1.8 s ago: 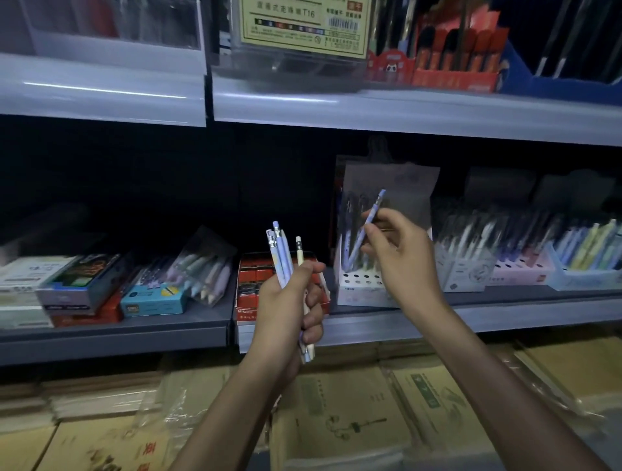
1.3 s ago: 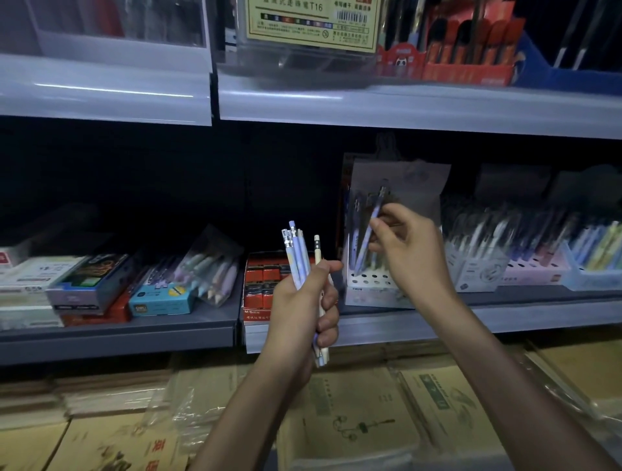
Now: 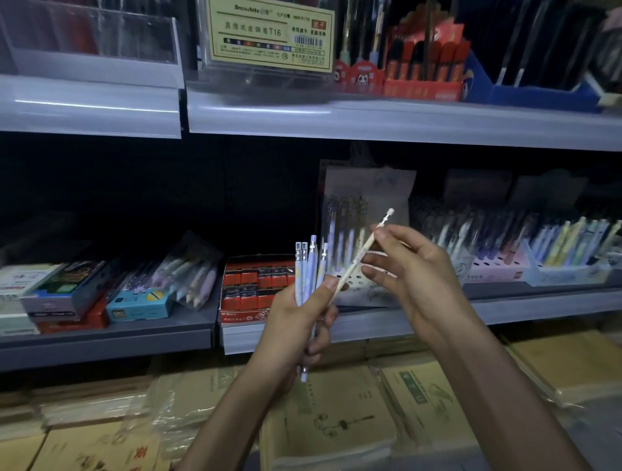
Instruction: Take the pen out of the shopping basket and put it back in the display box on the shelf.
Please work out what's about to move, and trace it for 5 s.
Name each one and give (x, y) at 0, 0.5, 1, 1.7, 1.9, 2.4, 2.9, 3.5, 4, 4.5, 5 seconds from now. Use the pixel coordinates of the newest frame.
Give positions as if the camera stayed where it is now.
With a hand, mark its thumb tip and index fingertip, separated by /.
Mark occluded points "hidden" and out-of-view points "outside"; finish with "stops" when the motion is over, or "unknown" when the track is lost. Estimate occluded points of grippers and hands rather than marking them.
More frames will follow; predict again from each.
bunch of pastel pens: (308, 289) (289, 282) (312, 288) (332, 294) (322, 292) (330, 304) (296, 288) (319, 294) (331, 302) (301, 297) (316, 278)
pale yellow pen: (361, 254) (369, 228) (345, 241) (351, 247) stops
light blue pen: hidden hidden hidden hidden hidden (372, 256) (379, 240) (359, 249) stops
light blue pen: hidden hidden hidden hidden hidden hidden hidden hidden hidden (368, 292) (345, 303)
purple pen: hidden hidden hidden hidden hidden hidden hidden hidden hidden (311, 274) (321, 266)
left hand: (333, 278)/(333, 300) (307, 269)/(319, 282) (324, 286)/(333, 280) (341, 293)/(344, 312) (341, 288)/(344, 306) (359, 289)/(376, 308) (316, 275)/(335, 289) (332, 276)/(342, 286) (343, 279)/(358, 291) (320, 281)/(333, 291) (325, 278)/(334, 295)
right hand: (378, 232)/(370, 232) (377, 214)/(376, 207) (349, 230)/(346, 223) (379, 304)/(359, 290) (382, 288)/(362, 275) (376, 243)/(373, 238) (390, 218)/(388, 211) (361, 233)/(362, 230) (345, 264)/(341, 268) (407, 261)/(408, 257) (356, 309)/(346, 300)

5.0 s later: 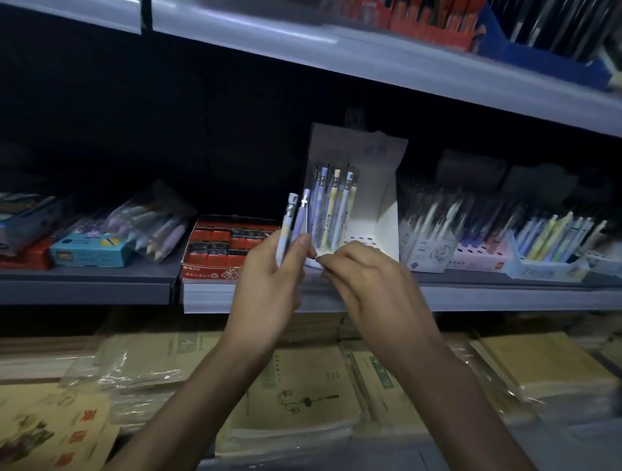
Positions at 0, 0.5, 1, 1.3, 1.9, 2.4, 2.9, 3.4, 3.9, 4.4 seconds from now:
bunch of pastel pens: (291, 236) (270, 240) (278, 241) (289, 245) (306, 247) (244, 246) (267, 241) (279, 231) (318, 242) hidden
light blue pen: (319, 258) (388, 196) (360, 210) (354, 213) (357, 205) stops
purple pen: (298, 223) (281, 219) (291, 224) (309, 222) (332, 241) (355, 198) (326, 218) (320, 217) stops
light blue pen: hidden hidden hidden hidden hidden hidden hidden hidden (326, 234) (375, 200)
left hand: (301, 235)/(309, 257) (285, 226)/(304, 244) (293, 238)/(301, 245) (302, 231)/(321, 241) (324, 240)/(339, 265) (261, 237)/(279, 258) (286, 236)/(297, 258) (290, 231)/(289, 253) (330, 241)/(336, 265) (290, 234)/(307, 257)
right hand: (332, 275)/(322, 266) (391, 197)/(389, 186) (360, 211)/(359, 203) (351, 219)/(354, 214) (340, 231)/(336, 232) (376, 180)/(369, 179) (339, 197)/(333, 197) (325, 209)/(324, 207) (328, 232)/(321, 235) (402, 178)/(393, 168)

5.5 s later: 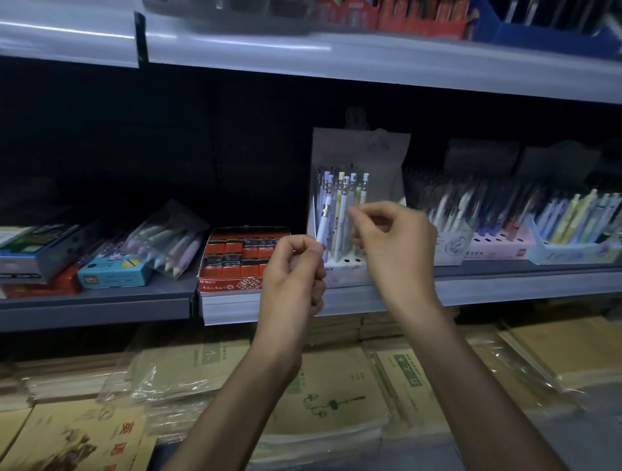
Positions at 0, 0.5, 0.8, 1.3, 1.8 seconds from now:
light blue pen: (323, 231) (376, 216) (397, 190) (358, 218) (352, 219)
left hand: (316, 247)/(321, 253) (346, 255)/(350, 262) (323, 267)/(330, 262) (317, 274)/(324, 263) (328, 281)/(336, 263)
right hand: (349, 206)/(350, 213) (389, 201)/(384, 202) (419, 170)/(410, 166) (366, 197)/(364, 196) (355, 226)/(357, 221)

